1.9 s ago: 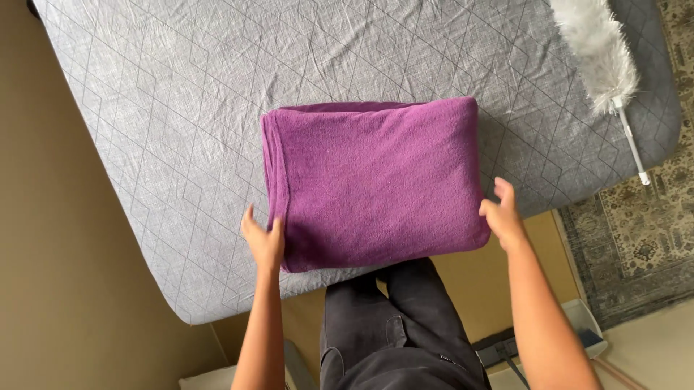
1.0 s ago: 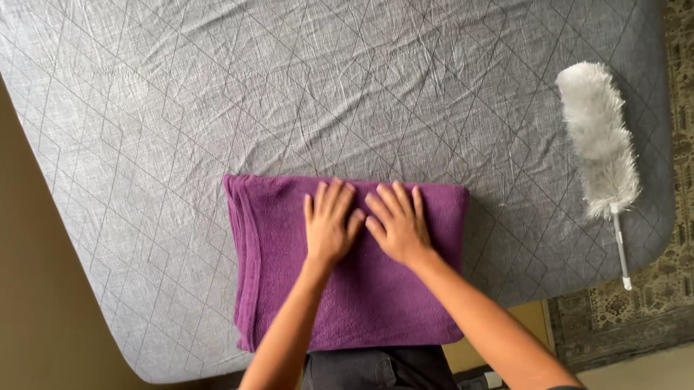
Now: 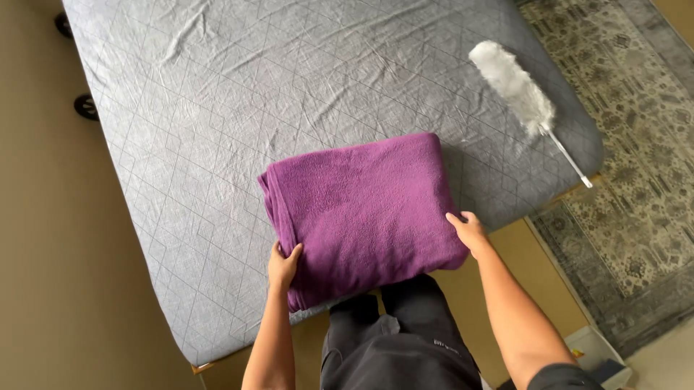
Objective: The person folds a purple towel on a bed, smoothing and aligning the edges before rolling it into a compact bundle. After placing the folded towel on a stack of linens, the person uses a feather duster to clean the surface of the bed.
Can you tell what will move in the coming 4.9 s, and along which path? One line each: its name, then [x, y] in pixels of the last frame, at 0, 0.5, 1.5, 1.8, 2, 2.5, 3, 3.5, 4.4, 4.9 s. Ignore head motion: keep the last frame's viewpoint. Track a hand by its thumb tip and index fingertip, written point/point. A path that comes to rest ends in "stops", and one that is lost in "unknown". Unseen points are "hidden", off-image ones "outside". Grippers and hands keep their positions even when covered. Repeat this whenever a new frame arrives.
purple towel: [363, 218] [357, 216] [400, 161] [390, 163] [362, 182] [316, 222] [326, 184] [405, 201] [370, 193] [368, 181]
left hand: [303, 244]/[287, 242] [341, 275]/[353, 293] [441, 216]/[421, 169] [421, 222]/[384, 179] [365, 232]/[331, 198] [260, 288]/[244, 260] [205, 239]/[116, 215] [296, 128]/[270, 84] [311, 224]/[266, 226] [354, 250]/[310, 237]
right hand: [445, 216]/[459, 214] [456, 240]/[464, 246] [465, 169]/[461, 157] [409, 197]/[412, 195] [382, 230]/[362, 222] [389, 142]/[357, 128] [483, 208]/[479, 106] [511, 78]/[523, 48] [442, 206]/[453, 220] [440, 235]/[440, 240]

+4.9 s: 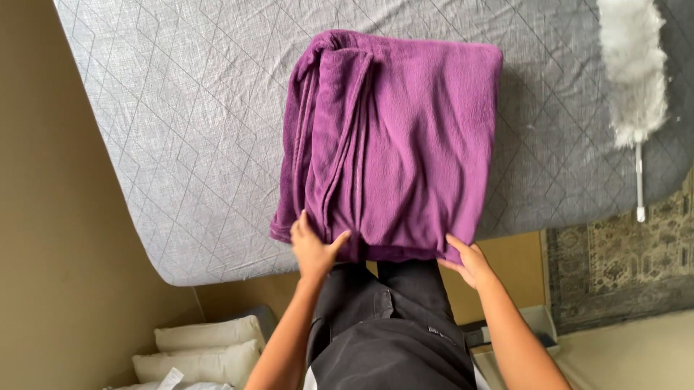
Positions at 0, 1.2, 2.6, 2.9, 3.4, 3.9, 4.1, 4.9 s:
purple towel: [388, 146] [397, 161] [374, 228] [370, 232] [368, 230] [368, 230] [368, 230] [373, 218]
left hand: [350, 236]/[303, 210] [350, 86]/[295, 40] [303, 209]/[288, 204] [277, 215]/[276, 216] [304, 214]/[281, 195] [291, 215]/[271, 203] [282, 218]/[270, 208] [286, 244]/[291, 231]
right hand: [449, 238]/[445, 237] [474, 83]/[506, 46] [466, 227]/[466, 231] [466, 246]/[469, 254] [418, 233]/[435, 214] [434, 221]/[457, 208] [437, 223]/[460, 208] [453, 243]/[469, 240]

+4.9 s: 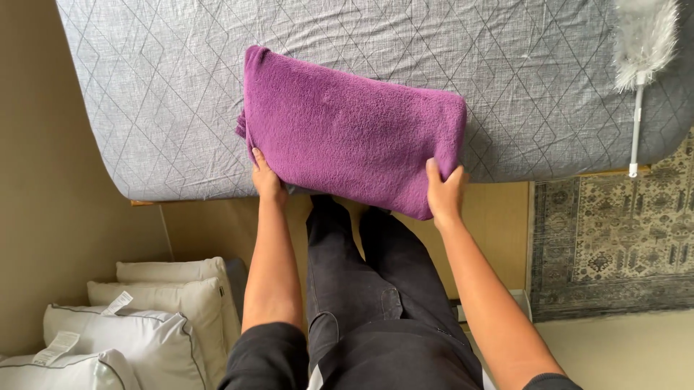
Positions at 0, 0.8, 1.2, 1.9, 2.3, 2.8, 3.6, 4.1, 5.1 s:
left hand: [254, 150]/[263, 144] [237, 96]/[227, 95] [277, 60]/[284, 70] [301, 135]/[290, 109] [358, 119]/[358, 87] [357, 113]/[353, 81] [291, 103]/[268, 78] [288, 101]/[271, 71] [296, 74]/[287, 53]
right hand: [433, 163]/[451, 165] [433, 190]/[438, 172] [448, 119]/[440, 127] [392, 161]/[405, 141] [365, 132]/[376, 111] [442, 128]/[459, 113] [404, 121]/[428, 104] [407, 119]/[430, 100] [393, 79]/[409, 68]

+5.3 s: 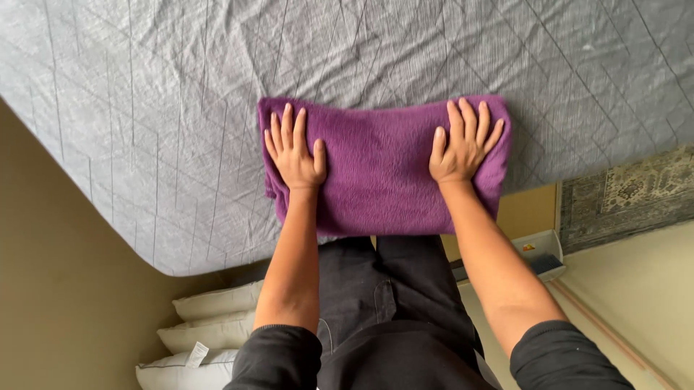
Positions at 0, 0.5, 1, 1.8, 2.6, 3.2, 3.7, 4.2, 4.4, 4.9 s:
purple towel: [383, 169] [383, 169] [386, 168] [394, 173] [390, 163] [398, 165] [397, 181] [431, 253] [437, 294] outside
left hand: [320, 136]/[300, 109] [350, 205]/[337, 181] [333, 194]/[289, 180] [316, 192]/[311, 179] [288, 203]/[291, 184] [300, 95]/[292, 106] [307, 198]/[303, 174] [321, 324]/[320, 278] outside/[336, 344] outside
right hand: [439, 126]/[453, 101] [447, 197]/[463, 174] [468, 189]/[515, 167] [474, 182]/[470, 170] [470, 212]/[468, 200] [497, 125]/[496, 121] [497, 172]/[480, 160] [546, 208]/[516, 179] [559, 216]/[510, 192] [378, 372]/[363, 331]

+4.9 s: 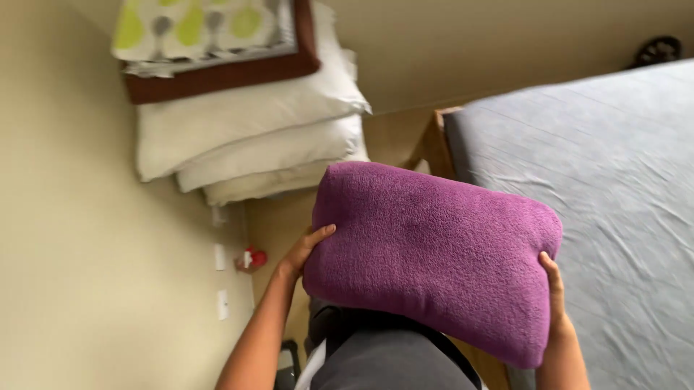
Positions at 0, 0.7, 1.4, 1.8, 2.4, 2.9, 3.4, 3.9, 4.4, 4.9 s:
purple towel: [430, 258] [214, 7] [200, 3] outside outside outside hidden hidden hidden hidden
left hand: [333, 229]/[341, 220] [68, 20]/[113, 31] [108, 12]/[133, 38] [106, 10]/[130, 36] [142, 57]/[141, 62] [321, 177]/[337, 170] [429, 329]/[456, 325] [491, 375]/[509, 372] outside outside
right hand: [545, 255]/[518, 248] outside outside outside [336, 110]/[345, 116] [348, 186]/[356, 182] [435, 367]/[441, 354] outside outside outside

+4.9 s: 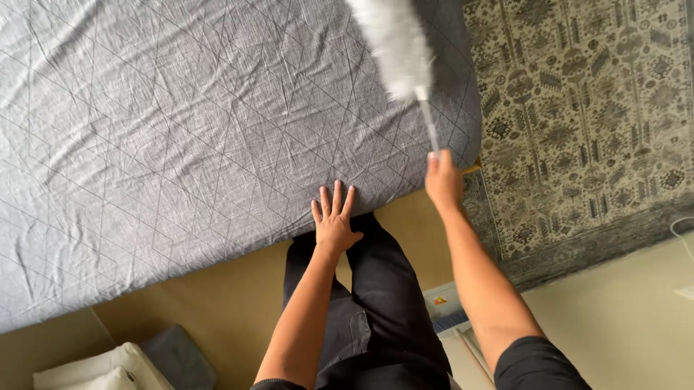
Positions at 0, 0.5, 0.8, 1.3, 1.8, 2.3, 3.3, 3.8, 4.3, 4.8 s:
white feather duster: [403, 56] [345, 150] [334, 145] [429, 81] [279, 100] [99, 262] [313, 182] [22, 298] [212, 180] [107, 134]
left hand: [362, 237]/[352, 187] [268, 214]/[238, 213] [288, 203]/[261, 194] [280, 202]/[254, 184] [209, 223]/[180, 209] [106, 239]/[88, 238] [171, 273]/[145, 255] [65, 292]/[42, 280] [67, 291]/[38, 286] [65, 253]/[47, 232]
right hand: [425, 155]/[429, 161] [422, 210]/[430, 220] [386, 230]/[392, 236] [438, 192]/[434, 190] [352, 181]/[361, 183] [215, 274]/[227, 269] [339, 279]/[344, 271] [146, 339]/[156, 326] [206, 241]/[210, 253] [181, 237]/[191, 234]

